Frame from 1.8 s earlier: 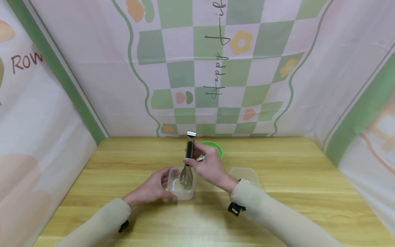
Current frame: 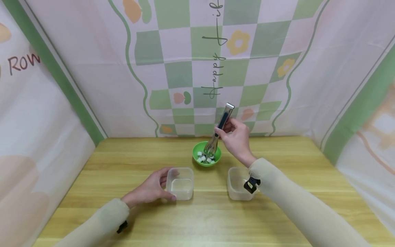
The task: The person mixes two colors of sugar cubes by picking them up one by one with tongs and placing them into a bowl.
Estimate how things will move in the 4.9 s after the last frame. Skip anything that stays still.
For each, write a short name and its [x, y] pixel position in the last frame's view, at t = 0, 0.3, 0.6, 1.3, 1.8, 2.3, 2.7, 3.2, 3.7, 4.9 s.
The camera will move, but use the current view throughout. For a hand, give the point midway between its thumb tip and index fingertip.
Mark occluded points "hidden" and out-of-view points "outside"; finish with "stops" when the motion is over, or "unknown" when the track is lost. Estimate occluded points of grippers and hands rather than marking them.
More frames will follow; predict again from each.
metal tongs with dark grips: [218, 130] [219, 130] [208, 135] [182, 161] [178, 166] [183, 162] [180, 167] [184, 164] [186, 160] [218, 129]
right hand: [226, 128] [226, 127] [214, 133] [186, 161] [182, 167] [187, 162] [184, 167] [188, 164] [190, 159] [224, 127]

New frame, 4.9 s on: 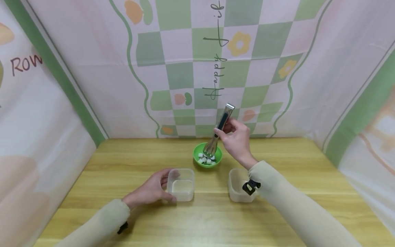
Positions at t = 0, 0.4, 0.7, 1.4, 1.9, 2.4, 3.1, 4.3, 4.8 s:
metal tongs with dark grips: [219, 130] [219, 132] [221, 133] [231, 145] [242, 154] [249, 162] [252, 167] [256, 168] [262, 169]
left hand: [185, 184] [185, 184] [184, 184] [185, 185] [185, 185] [185, 185] [186, 185] [173, 161] [171, 160]
right hand: [225, 128] [226, 129] [226, 130] [237, 143] [249, 152] [256, 159] [263, 162] [267, 164] [271, 163]

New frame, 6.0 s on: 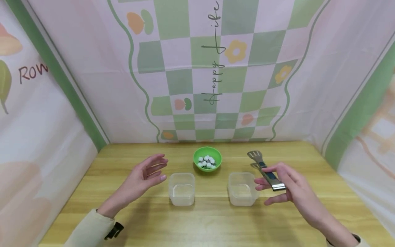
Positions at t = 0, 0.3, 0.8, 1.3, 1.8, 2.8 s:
metal tongs with dark grips: [267, 172] [267, 169] [266, 165] [278, 176] [284, 186] [283, 192]
left hand: [174, 165] [173, 166] [172, 167] [173, 169] [176, 172] [177, 173]
right hand: [278, 171] [275, 179] [286, 174] [296, 189] [301, 197] [302, 208]

